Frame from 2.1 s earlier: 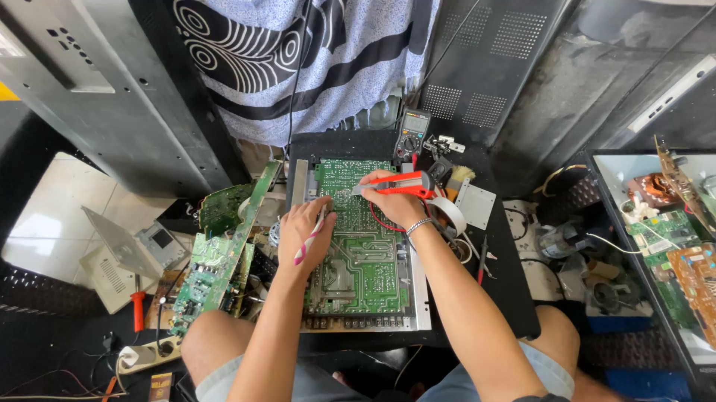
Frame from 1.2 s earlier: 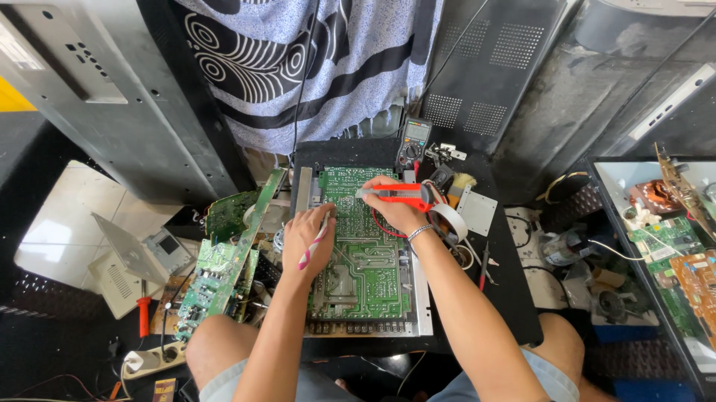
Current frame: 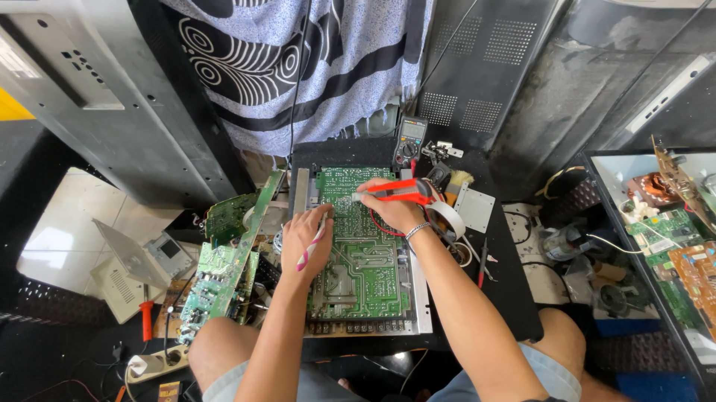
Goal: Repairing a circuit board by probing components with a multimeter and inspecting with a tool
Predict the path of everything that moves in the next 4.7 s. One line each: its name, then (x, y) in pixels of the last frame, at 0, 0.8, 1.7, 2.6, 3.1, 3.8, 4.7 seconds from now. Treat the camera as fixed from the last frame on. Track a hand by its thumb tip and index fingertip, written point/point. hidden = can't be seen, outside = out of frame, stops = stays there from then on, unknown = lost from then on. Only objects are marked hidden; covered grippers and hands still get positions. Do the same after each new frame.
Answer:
red utility knife: (397, 192) (398, 192) (397, 188) (405, 184) (410, 185) (405, 185) (396, 179)
pink and white toothbrush: (312, 242) (312, 242) (314, 243) (319, 247) (347, 245) (326, 236) (320, 201)
left hand: (331, 223)/(332, 208) (330, 222)/(332, 209) (330, 222)/(331, 209) (332, 218)/(330, 203) (352, 220)/(358, 204) (347, 214)/(347, 198) (343, 183)/(342, 177)
right hand: (360, 198)/(356, 190) (360, 196)/(355, 187) (363, 201)/(357, 195) (364, 197)/(359, 191) (371, 183)/(369, 176) (368, 182)/(368, 178) (363, 178)/(360, 173)

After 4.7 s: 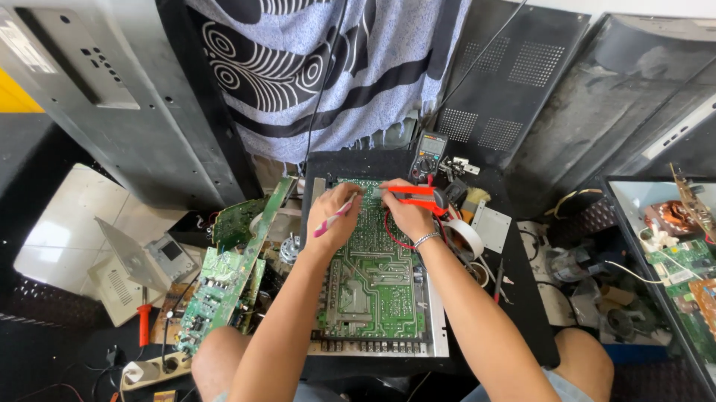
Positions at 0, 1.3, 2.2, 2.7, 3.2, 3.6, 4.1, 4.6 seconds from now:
red utility knife: (415, 197) (431, 202) (428, 207) (418, 239) stops
pink and white toothbrush: (336, 216) (329, 219) (325, 217) (376, 249) (381, 189) (412, 184) (378, 215) (381, 249)
left hand: (360, 198)/(359, 192) (347, 206)/(343, 203) (355, 205)/(352, 196) (374, 219)/(364, 210) (360, 232)/(337, 204) (363, 229)/(339, 204) (330, 231)/(330, 197) (326, 228)/(332, 201)
right hand: (380, 193)/(377, 188) (388, 189)/(388, 187) (415, 225)/(429, 208) (366, 258)/(370, 223) (398, 192)/(391, 194) (431, 188)/(420, 185) (393, 233)/(384, 225) (402, 259)/(388, 254)

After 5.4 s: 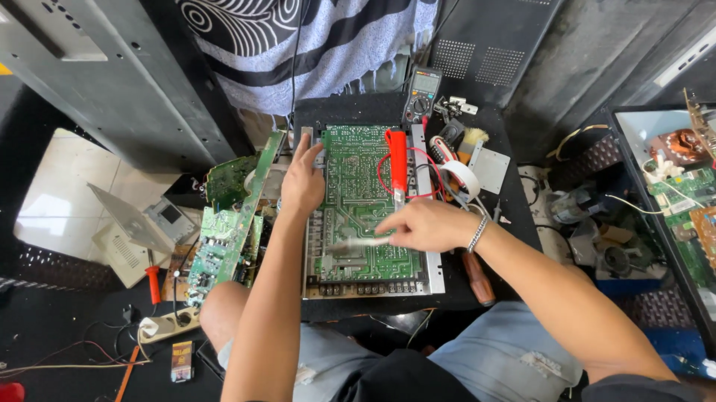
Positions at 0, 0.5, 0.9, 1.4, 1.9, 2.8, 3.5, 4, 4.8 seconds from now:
red utility knife: (398, 168) (398, 168) (381, 167) (385, 177) (505, 109) (363, 156) (368, 145) stops
pink and white toothbrush: (369, 241) (378, 234) (378, 234) (378, 234) (383, 230) (320, 127) (337, 124) stops
left hand: (315, 173)/(324, 146) (314, 175)/(324, 148) (354, 177)/(335, 177) (358, 182)/(336, 187) (346, 209)/(346, 197) (325, 146)/(310, 147) stops
right hand: (392, 237)/(375, 234) (388, 191)/(402, 169) (381, 189)/(395, 164) (400, 183)/(407, 164) (478, 127)/(472, 112) (346, 181)/(344, 174) stops

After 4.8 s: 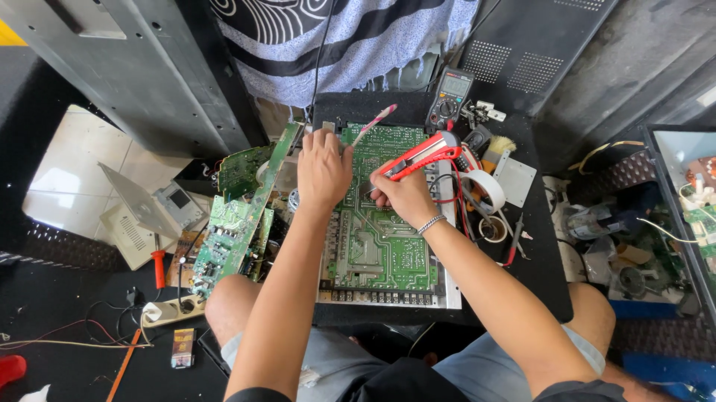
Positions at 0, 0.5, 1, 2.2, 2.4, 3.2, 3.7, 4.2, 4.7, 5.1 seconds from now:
red utility knife: (420, 157) (419, 157) (416, 156) (421, 162) (421, 160) (420, 156) (420, 157) (416, 168) (420, 167) (417, 172)
right hand: (375, 181)/(370, 181) (374, 182)/(370, 181) (371, 184)/(368, 183) (373, 175)/(372, 172) (373, 177)/(371, 174) (375, 175)/(372, 176) (372, 181)/(370, 180) (369, 185)/(365, 182) (375, 186)/(370, 181) (368, 193)/(362, 189)

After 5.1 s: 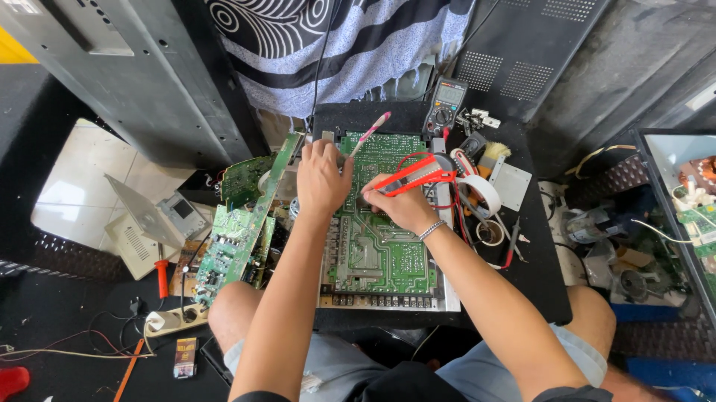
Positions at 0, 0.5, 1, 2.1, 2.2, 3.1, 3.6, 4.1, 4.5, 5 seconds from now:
red utility knife: (414, 176) (408, 187) (406, 191) (405, 189) (404, 188) (406, 185) (405, 186) (409, 180) (416, 178) (427, 187)
right hand: (367, 198)/(361, 194) (359, 202)/(353, 195) (353, 204)/(348, 196) (351, 202)/(349, 195) (350, 202)/(349, 195) (353, 202)/(351, 196) (353, 201)/(351, 196) (359, 207)/(356, 203) (361, 197)/(357, 191) (374, 172)/(373, 164)

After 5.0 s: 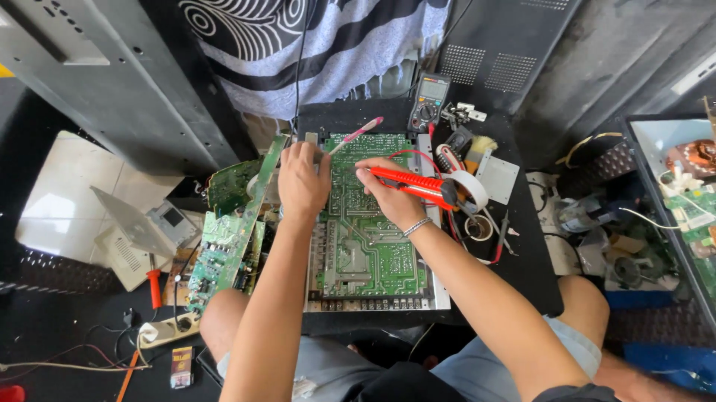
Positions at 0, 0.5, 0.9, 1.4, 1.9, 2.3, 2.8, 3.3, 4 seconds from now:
red utility knife: (412, 185) (416, 178) (417, 163) (409, 163) (410, 163) (410, 170) (417, 161) stops
pink and white toothbrush: (354, 135) (337, 131) (335, 133) (342, 130) (337, 138) (329, 138) (357, 142) stops
left hand: (329, 159)/(319, 158) (332, 161)/(317, 159) (330, 163)/(316, 167) (337, 167)/(321, 167) (330, 154)/(318, 157) (326, 156)/(318, 158) (332, 176)/(330, 151) (333, 174)/(334, 155) (336, 176)/(335, 162)
right hand: (357, 172)/(355, 164) (364, 170)/(360, 163) (372, 168)/(370, 165) (370, 168)/(369, 168) (364, 169)/(366, 169) (365, 169)/(365, 167) (372, 168)/(371, 165) stops

